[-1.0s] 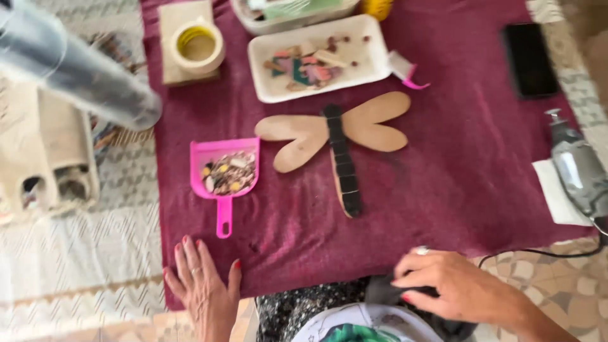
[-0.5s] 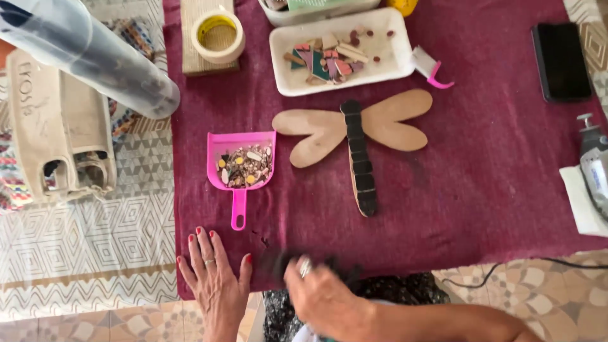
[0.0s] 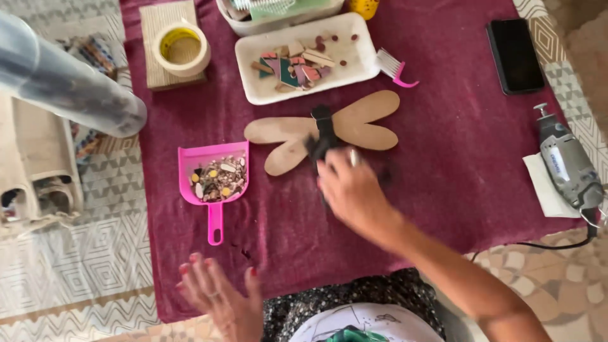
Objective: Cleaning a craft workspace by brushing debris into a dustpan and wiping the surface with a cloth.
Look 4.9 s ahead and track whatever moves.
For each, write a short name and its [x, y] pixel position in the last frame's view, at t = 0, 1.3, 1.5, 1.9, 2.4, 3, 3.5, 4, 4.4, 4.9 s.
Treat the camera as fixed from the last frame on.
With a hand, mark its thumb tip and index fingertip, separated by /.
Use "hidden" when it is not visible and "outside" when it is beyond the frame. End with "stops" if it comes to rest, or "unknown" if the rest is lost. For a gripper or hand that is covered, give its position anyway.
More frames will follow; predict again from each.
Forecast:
dark wiping cloth: [333, 157] [334, 128] [344, 179] [325, 115] [325, 118] [379, 191] [372, 188] [368, 120] [354, 150] [368, 250]
left hand: [249, 269]/[206, 260] [358, 220]/[327, 191] [343, 223]/[318, 193] [356, 217]/[321, 193] [356, 216]/[321, 193] [362, 228]/[312, 192] [354, 220]/[304, 189] [352, 216]/[304, 191] [351, 223]/[301, 191] [322, 237]/[285, 195]
right hand: [321, 177]/[322, 167] [329, 125]/[324, 115] [336, 193]/[346, 194] [327, 102]/[334, 112] [320, 106]/[327, 116] [366, 160]/[386, 174] [371, 184]/[366, 176] [353, 130]/[353, 111] [352, 159]/[353, 131] [371, 261]/[369, 261]

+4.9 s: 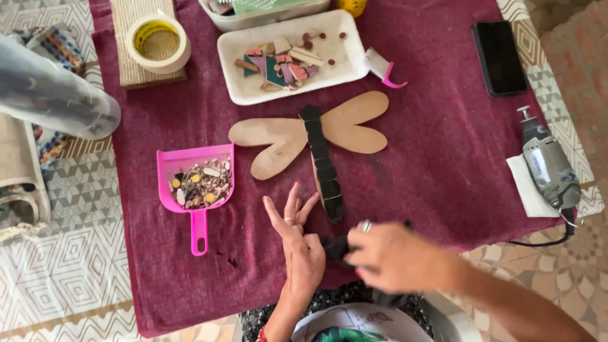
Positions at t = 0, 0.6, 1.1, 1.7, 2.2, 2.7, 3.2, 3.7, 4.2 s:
dark wiping cloth: [353, 255] [298, 222] [275, 172] [325, 130] [355, 231] [396, 163] [379, 238] [321, 262] [333, 232]
pink dustpan with debris: [197, 182] [197, 182] [197, 182] [197, 179] [184, 178] stops
left hand: [306, 242]/[267, 200] [297, 253]/[265, 245] [292, 249]/[260, 242] [211, 226]/[211, 203] [198, 223]/[201, 202] [231, 239]/[239, 220] [252, 248]/[250, 238] [337, 308]/[343, 239] [316, 323]/[338, 224]
right hand: [357, 266]/[355, 265] [280, 216]/[277, 212] [272, 183]/[274, 181] [306, 123]/[302, 126] [337, 239]/[345, 244] [395, 175]/[376, 165] [341, 249]/[340, 231] [309, 291]/[297, 247] [360, 207]/[319, 207]

